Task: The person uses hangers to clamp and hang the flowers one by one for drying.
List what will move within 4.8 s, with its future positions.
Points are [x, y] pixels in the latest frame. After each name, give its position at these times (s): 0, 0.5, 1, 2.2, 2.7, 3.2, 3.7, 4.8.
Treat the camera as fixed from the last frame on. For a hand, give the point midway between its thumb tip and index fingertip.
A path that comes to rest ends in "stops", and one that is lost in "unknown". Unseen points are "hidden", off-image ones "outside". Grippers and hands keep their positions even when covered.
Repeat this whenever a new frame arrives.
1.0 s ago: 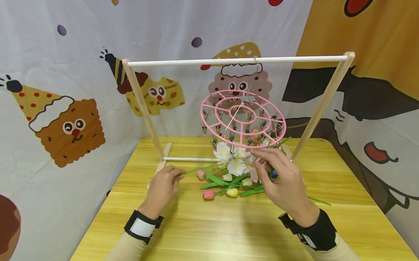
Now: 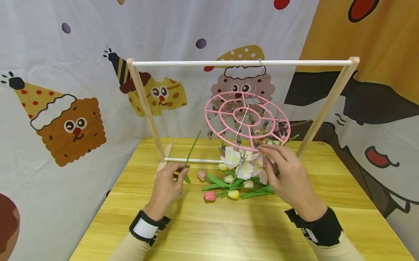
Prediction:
blue tulip: [186, 164] [195, 165] [204, 165] [217, 167] [224, 167] [233, 169] [243, 169] [244, 165]
left hand: [190, 170] [199, 172] [206, 173] [221, 173] [230, 176] [238, 178] [246, 178] [247, 174]
right hand: [265, 155] [285, 150] [281, 182] [247, 157] [247, 157] [249, 155] [252, 158] [246, 161]

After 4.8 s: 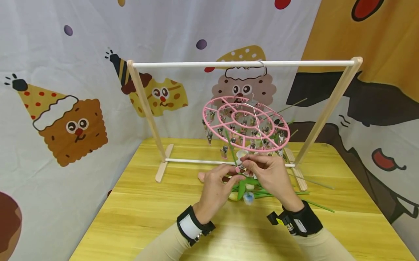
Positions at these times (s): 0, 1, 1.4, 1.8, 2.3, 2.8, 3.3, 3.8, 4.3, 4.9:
blue tulip: [238, 168] [248, 164] stops
pale pink tulip: [223, 185] [223, 185] [223, 185] [223, 185] [223, 185] [220, 187] [224, 187] [218, 186] [205, 183] [196, 176]
left hand: [246, 176] [237, 181] [228, 189] [222, 195] [218, 197] [224, 194] [226, 196] [216, 193] [203, 185] [195, 177]
right hand: [246, 162] [263, 170] [268, 193] [273, 195] [266, 198] [269, 207] [265, 206] [252, 198] [248, 162] [250, 154]

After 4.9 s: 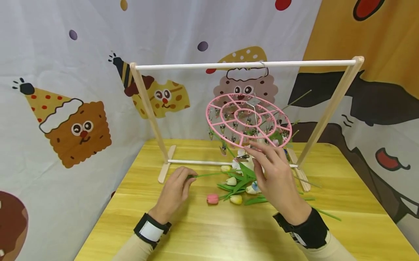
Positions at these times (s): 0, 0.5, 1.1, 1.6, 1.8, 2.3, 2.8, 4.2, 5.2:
pale pink tulip: [199, 176] [199, 167] [196, 163] [203, 165] [210, 165] [221, 167] [233, 171] [251, 169] [252, 169]
left hand: [197, 178] [197, 174] [200, 171] [209, 173] [214, 175] [226, 178] [237, 182] [258, 176] [258, 175]
right hand: [252, 154] [264, 154] [284, 146] [294, 141] [301, 148] [284, 155] [270, 158] [262, 157] [259, 157]

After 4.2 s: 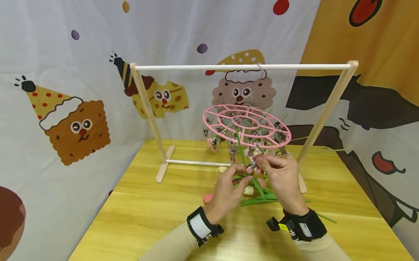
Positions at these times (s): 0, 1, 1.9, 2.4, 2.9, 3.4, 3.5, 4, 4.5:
pale pink tulip: [246, 167] [246, 167] [257, 157] [264, 154] stops
yellow tulip: [258, 202] [258, 202] [258, 202] [258, 202] [258, 202] [256, 199] [254, 199] [247, 196] [237, 195]
left hand: [254, 177] [254, 175] [235, 181] [225, 192] [213, 195] [205, 193] [204, 192] [211, 188] [232, 193]
right hand: [259, 158] [256, 157] [274, 163] [267, 193] [276, 203] [273, 203] [270, 204] [262, 202] [246, 199]

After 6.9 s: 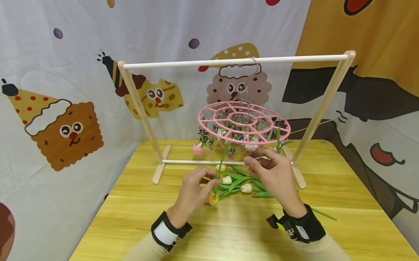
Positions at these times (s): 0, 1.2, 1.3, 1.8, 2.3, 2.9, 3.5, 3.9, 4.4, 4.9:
yellow tulip: [220, 170] [240, 166] [241, 166] [243, 167] [244, 168] [247, 166] stops
left hand: [222, 181] [247, 172] [248, 172] [251, 172] [252, 173] [249, 174] [237, 179] [229, 184] [225, 192] [235, 197]
right hand: [250, 158] [258, 154] [257, 154] [254, 155] [252, 155] [254, 155] [257, 157] [259, 166] [266, 179] [281, 195]

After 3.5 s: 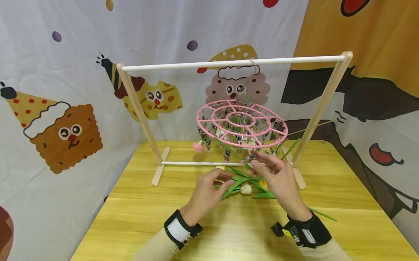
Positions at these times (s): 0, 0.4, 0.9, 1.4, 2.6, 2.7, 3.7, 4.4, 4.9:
cream white tulip: [268, 195] [268, 195] [268, 195] [268, 195] [258, 202] [255, 202] [233, 191] [217, 182] [208, 170]
left hand: [236, 181] [228, 185] [224, 193] [234, 199] [255, 203] [253, 203] [235, 194] [220, 180] [213, 172]
right hand: [256, 158] [257, 167] [264, 180] [280, 196] [266, 206] [262, 206] [246, 201] [245, 190] [233, 169]

